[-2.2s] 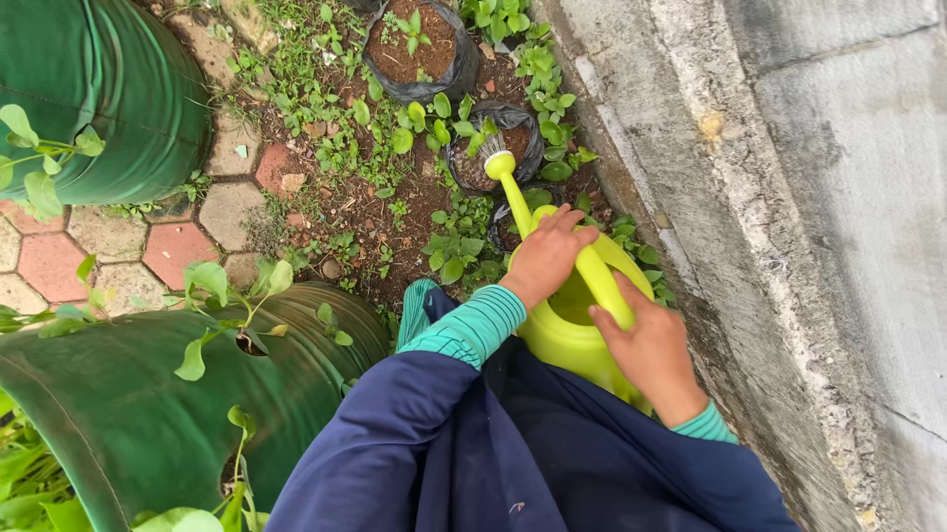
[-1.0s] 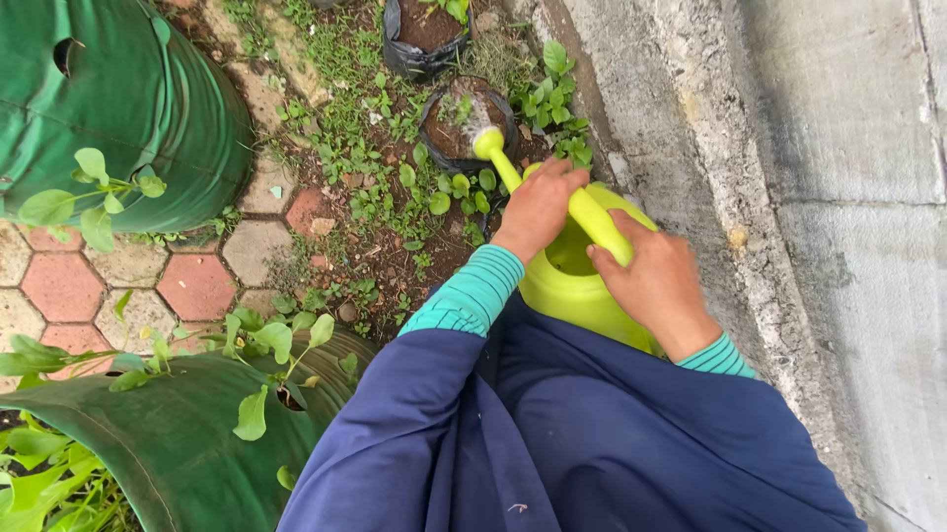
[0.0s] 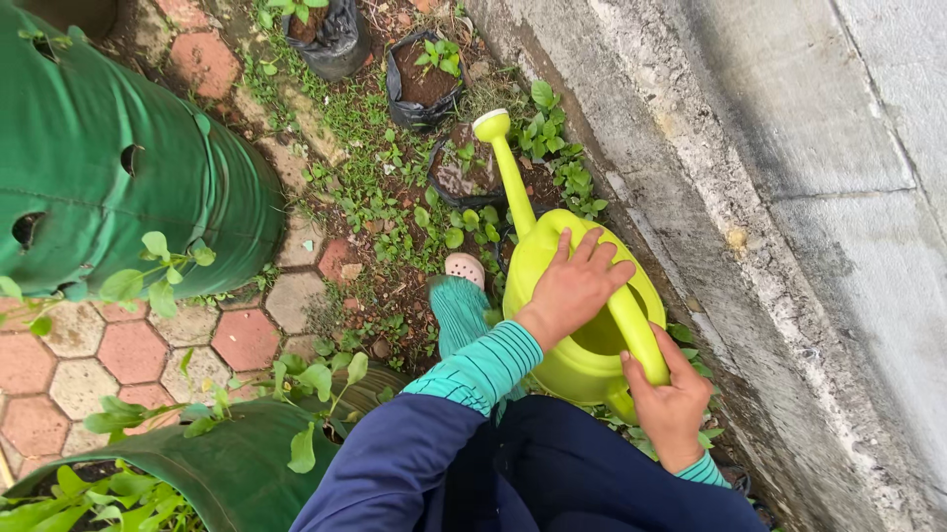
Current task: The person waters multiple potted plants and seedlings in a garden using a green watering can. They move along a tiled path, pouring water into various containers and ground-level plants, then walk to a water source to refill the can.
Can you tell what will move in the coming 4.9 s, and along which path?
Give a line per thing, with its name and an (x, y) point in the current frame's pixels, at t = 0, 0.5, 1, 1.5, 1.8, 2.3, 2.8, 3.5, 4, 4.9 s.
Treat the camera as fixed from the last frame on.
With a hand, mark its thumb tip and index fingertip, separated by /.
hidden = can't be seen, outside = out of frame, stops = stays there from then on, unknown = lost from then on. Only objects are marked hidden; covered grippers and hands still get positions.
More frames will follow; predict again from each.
lime green watering can: (582, 303) (546, 223) (524, 105) (503, 88) (516, 93) (441, 41) outside outside outside outside
left hand: (611, 282)/(624, 267) (559, 194)/(572, 179) (500, 76)/(509, 54) (491, 60)/(503, 38) (504, 73)/(520, 54) (421, 20)/outside outside outside outside outside
right hand: (629, 358)/(652, 326) (582, 246)/(603, 212) (517, 82)/(533, 51) (496, 51)/(513, 24) (513, 69)/(533, 45) (423, 5)/outside outside outside outside outside

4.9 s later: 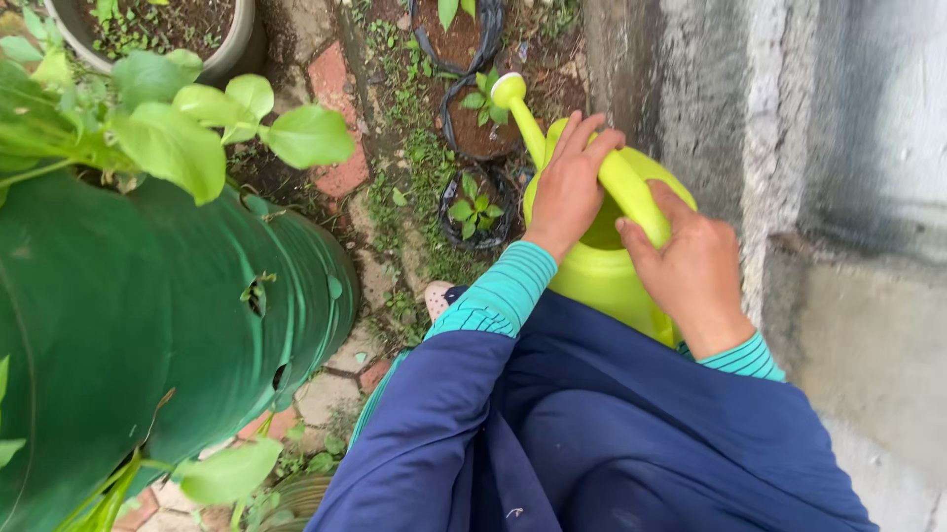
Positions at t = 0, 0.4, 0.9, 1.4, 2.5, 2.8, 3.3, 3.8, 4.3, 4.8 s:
lime green watering can: (604, 226) (598, 185) (596, 209) (626, 262) outside outside outside outside hidden hidden
left hand: (592, 172)/(619, 144) (580, 148)/(599, 117) (573, 151)/(587, 126) (647, 299)/(666, 289) unknown
right hand: (624, 225)/(656, 186) (607, 182)/(634, 142) (622, 233)/(652, 214) (741, 350)/(799, 303) unknown

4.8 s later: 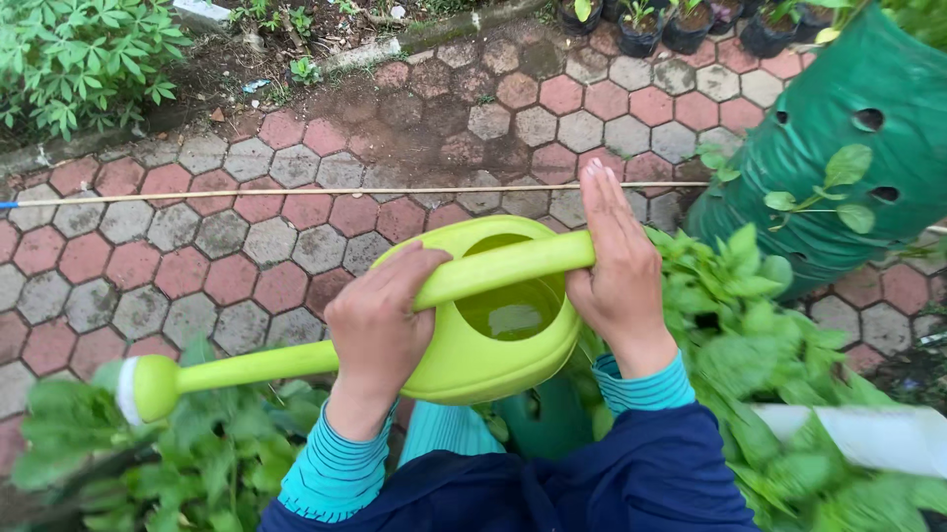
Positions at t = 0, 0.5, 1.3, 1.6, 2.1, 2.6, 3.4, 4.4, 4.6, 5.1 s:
lime green watering can: (465, 307) (344, 129) (317, 101) (263, 62) (130, 84) outside outside outside outside outside
left hand: (422, 284)/(441, 255) (325, 130)/(326, 98) (298, 97)/(277, 79) (252, 65)/(229, 52) (126, 97)/(96, 89) outside outside outside outside outside
right hand: (590, 246)/(591, 168) (454, 95)/(439, 27) (382, 43)/outside outside (156, 12)/outside (7, 48)/outside outside outside outside outside

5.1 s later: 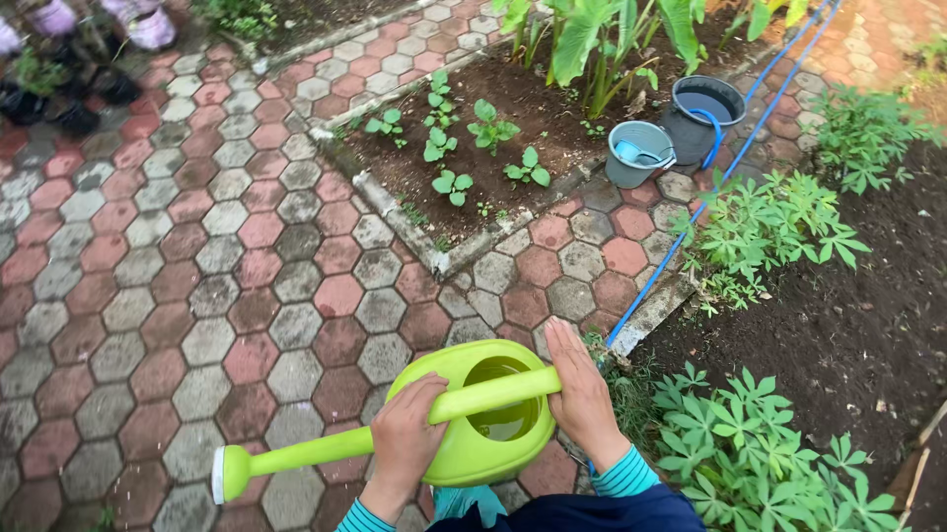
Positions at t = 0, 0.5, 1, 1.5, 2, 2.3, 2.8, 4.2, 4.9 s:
lime green watering can: (465, 411) (498, 256) (563, 160) (597, 91) (641, 62) (672, 57) (698, 40) (748, 31) (717, 38)
left hand: (446, 411)/(444, 384) (483, 255)/(489, 230) (551, 160)/(560, 137) (588, 94)/(601, 73) (632, 64)/(646, 47) (664, 57)/(676, 43) (692, 39)/(703, 26) (742, 34)/(747, 21) (714, 30)/(708, 3)
right hand: (557, 373)/(551, 324) (578, 266)/(590, 223) (636, 181)/(654, 142) (657, 118)/(681, 86) (690, 95)/(717, 66) (722, 87)/(746, 60) (748, 68)/(771, 42) (800, 47)/(809, 23) (759, 65)/(767, 44)

